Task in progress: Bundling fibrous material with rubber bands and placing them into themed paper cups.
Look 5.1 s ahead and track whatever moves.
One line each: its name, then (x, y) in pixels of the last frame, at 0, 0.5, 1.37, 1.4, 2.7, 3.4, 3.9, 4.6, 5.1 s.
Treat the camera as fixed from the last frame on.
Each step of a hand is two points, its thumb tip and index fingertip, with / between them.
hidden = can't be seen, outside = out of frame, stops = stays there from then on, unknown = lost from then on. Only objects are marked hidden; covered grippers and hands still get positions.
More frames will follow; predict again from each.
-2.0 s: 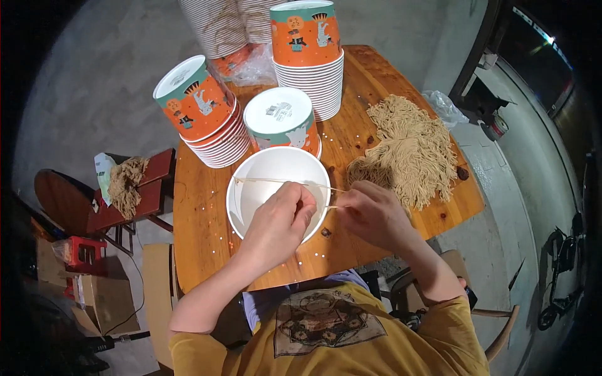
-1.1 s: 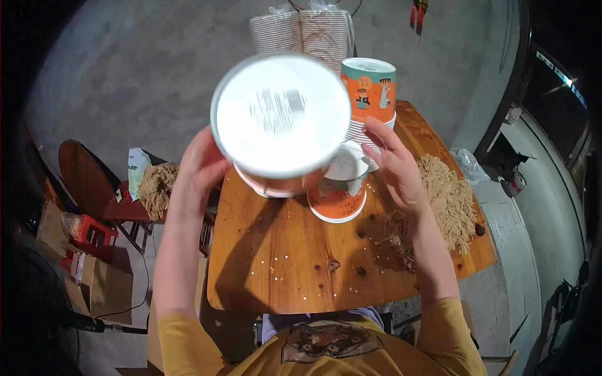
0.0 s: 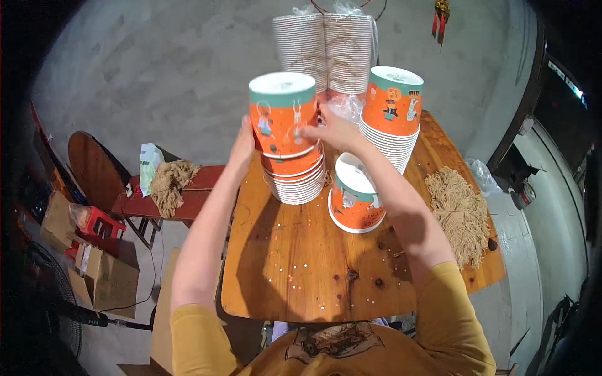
orange and teal paper cup: (284, 115) (287, 133) stops
orange and teal paper cup: (357, 193) (361, 193) (389, 178) (394, 176) (348, 235) (345, 238) (345, 238) (336, 230) (316, 236)
piece of tan twine: hidden hidden hidden hidden hidden (416, 271) (416, 270) (392, 272) (402, 256)
left hand: (244, 115)/(259, 119) (285, 192)/(284, 193) (330, 199)/(337, 200) (328, 199)/(336, 200) (347, 277)/(361, 261) (379, 316)/(387, 289) (360, 308)/(367, 292) (353, 256)/(356, 236) (310, 256)/(317, 233)
right hand: (299, 131)/(312, 105) (354, 200)/(350, 147) (402, 175)/(402, 151) (413, 168)/(412, 146) (442, 256)/(442, 252) (399, 293)/(399, 294) (378, 299)/(383, 288) (387, 282)/(388, 283) (349, 251)/(353, 250)

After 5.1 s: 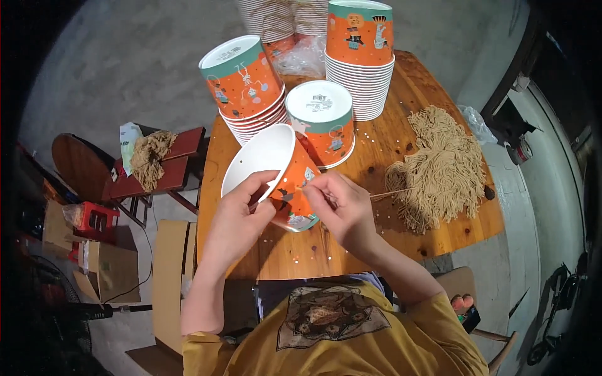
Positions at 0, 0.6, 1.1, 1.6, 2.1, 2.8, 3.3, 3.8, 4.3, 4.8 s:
orange and teal paper cup: (271, 179) (271, 179) (278, 179) (288, 175) (283, 189) (292, 189) (288, 186) (283, 185) (288, 184) (289, 183)
piece of tan twine: (374, 196) (374, 196) (342, 202) (331, 183) (328, 183) (346, 201) (320, 198) (355, 173) (328, 186) (333, 177)
left hand: (269, 202)/(275, 176) (280, 209)/(288, 175) (310, 192)/(306, 193) (316, 176)/(317, 176) (326, 195)/(323, 191) (330, 180)/(331, 182) (315, 186)/(322, 182) (314, 187)/(316, 184) (328, 186)/(333, 193) (329, 183)/(336, 193)
right hand: (311, 192)/(315, 192) (307, 189)/(313, 187) (324, 197)/(333, 196) (333, 189)/(336, 182) (328, 185)/(328, 188) (360, 202)/(364, 193) (323, 197)/(326, 202) (292, 186)/(301, 192) (318, 162)/(321, 162) (338, 158)/(336, 152)

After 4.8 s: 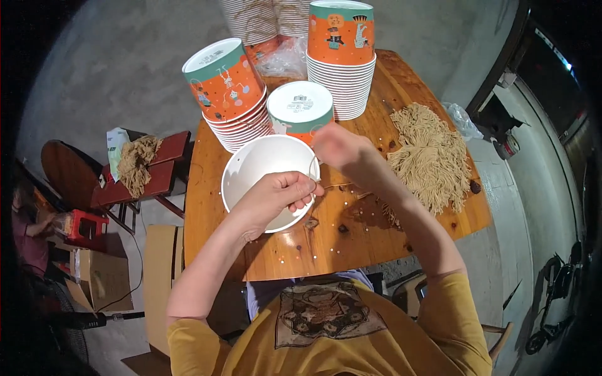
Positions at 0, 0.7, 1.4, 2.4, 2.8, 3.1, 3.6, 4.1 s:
piece of tan twine: (315, 176) (318, 172) (320, 184) (321, 185) (326, 187) (321, 189) stops
left hand: (312, 182)/(319, 192) (309, 179)/(315, 186) (313, 194)/(312, 178) (313, 197)/(311, 169) (309, 200)/(313, 173) (309, 198)/(310, 188) stops
right hand: (320, 157)/(318, 151) (323, 191)/(329, 187) (331, 183)/(329, 172) (319, 191)/(330, 187) stops

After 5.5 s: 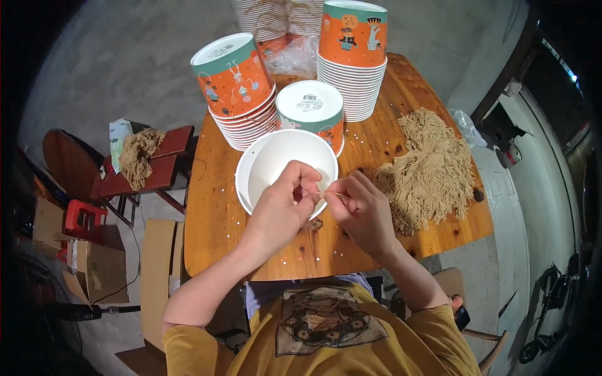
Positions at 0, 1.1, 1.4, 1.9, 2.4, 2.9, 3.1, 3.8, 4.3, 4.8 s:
piece of tan twine: (325, 194) (328, 198) (329, 197) (331, 200) (333, 198) (334, 199) (336, 198) (334, 203) stops
left hand: (316, 193)/(314, 183) (322, 199)/(323, 180) (320, 198)/(320, 192) (319, 199)/(316, 196) (320, 199)/(317, 196) (321, 199)/(318, 198) (321, 199)/(317, 197) (319, 199)/(315, 198) (317, 195)/(312, 191) (316, 194)/(314, 190)
right hand: (329, 198)/(336, 193) (334, 197)/(336, 199) (337, 194)/(338, 200) (343, 196)/(341, 200) (344, 194)/(344, 193) (332, 205)/(339, 192) (333, 204)/(342, 196) (338, 211)/(344, 202) (340, 211)/(348, 201) (350, 203)/(347, 209)

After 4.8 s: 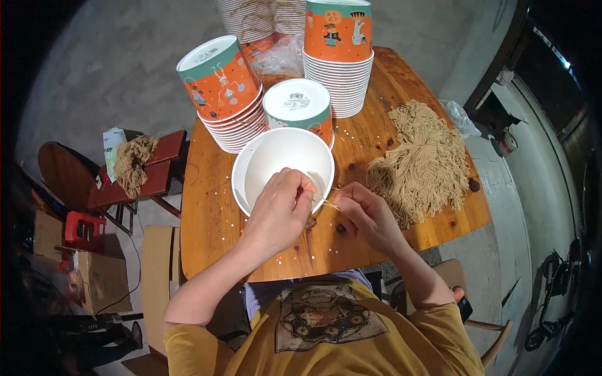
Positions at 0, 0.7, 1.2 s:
left hand: (307, 192)/(304, 188) (312, 193)/(305, 190) (304, 224)/(297, 209)
right hand: (341, 199)/(339, 206) (337, 210)/(339, 216) (361, 205)/(364, 195)

